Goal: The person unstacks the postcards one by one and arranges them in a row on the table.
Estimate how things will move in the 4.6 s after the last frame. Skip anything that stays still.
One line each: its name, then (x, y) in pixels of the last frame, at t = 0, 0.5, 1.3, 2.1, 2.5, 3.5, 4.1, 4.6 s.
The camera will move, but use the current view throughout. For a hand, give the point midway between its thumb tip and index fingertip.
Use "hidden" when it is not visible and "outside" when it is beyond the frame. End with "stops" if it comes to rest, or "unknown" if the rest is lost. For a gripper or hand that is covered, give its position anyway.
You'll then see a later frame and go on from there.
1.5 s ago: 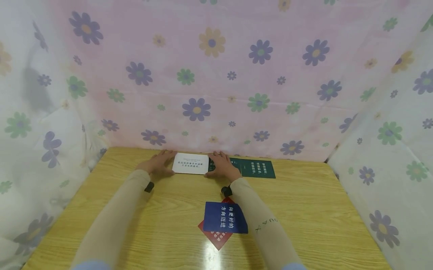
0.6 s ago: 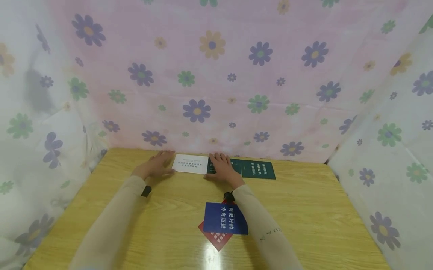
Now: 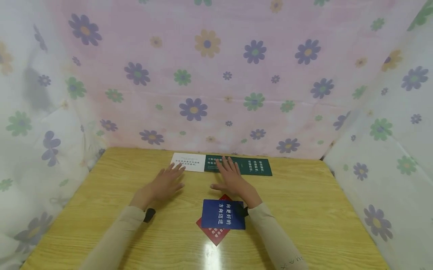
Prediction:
left hand: (180, 176) (197, 199) (202, 211) stops
right hand: (209, 173) (227, 200) (236, 220) (237, 225) (237, 225) (237, 225) (237, 220) (237, 219)

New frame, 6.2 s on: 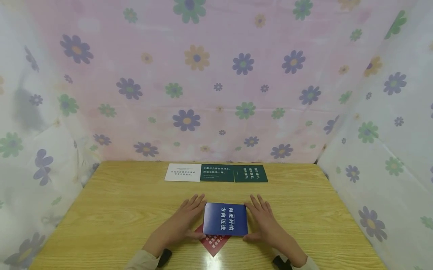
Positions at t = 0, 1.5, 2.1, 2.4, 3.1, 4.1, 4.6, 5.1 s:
blue postcard: (225, 219) (263, 191) (275, 178) (276, 177) (282, 173) stops
red postcard: (214, 241) (214, 241) (214, 241) (214, 241) (214, 241) (214, 241) (222, 228) (211, 231)
left hand: (202, 218) (245, 188) unknown
right hand: (240, 220) (275, 193) (286, 180) (287, 178) (292, 173) (258, 199) (225, 223) (222, 239)

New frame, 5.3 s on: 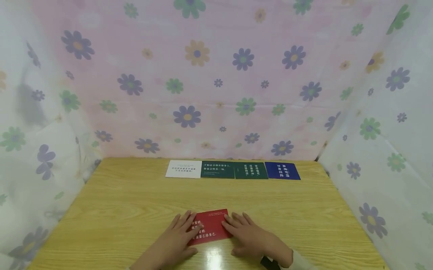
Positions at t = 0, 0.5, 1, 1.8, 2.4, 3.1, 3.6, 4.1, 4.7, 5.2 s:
red postcard: (210, 227) (209, 224) (205, 223) (204, 224) (204, 219) (204, 213) (196, 214) (191, 223) (183, 218) (175, 213)
left hand: (197, 239) (187, 228) (186, 228) (186, 229) (185, 229) (183, 220) (177, 219) (172, 219) (166, 216) (159, 212)
right hand: (221, 238) (222, 226) (223, 223) (225, 226) (225, 226) (223, 220) (218, 218) (213, 218) (207, 213) (200, 209)

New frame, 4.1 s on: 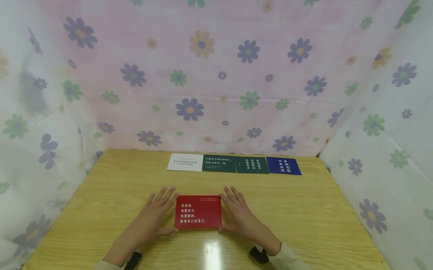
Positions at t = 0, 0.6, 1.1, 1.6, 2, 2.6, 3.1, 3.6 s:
red postcard: (198, 212) (192, 207) (185, 203) (177, 200) (168, 188) (157, 175) (152, 166) (150, 162)
left hand: (174, 212) (168, 208) (161, 205) (154, 199) (146, 188) (136, 175) (131, 167) (130, 162)
right hand: (215, 212) (208, 207) (202, 202) (193, 198) (184, 188) (170, 174) (165, 165) (162, 163)

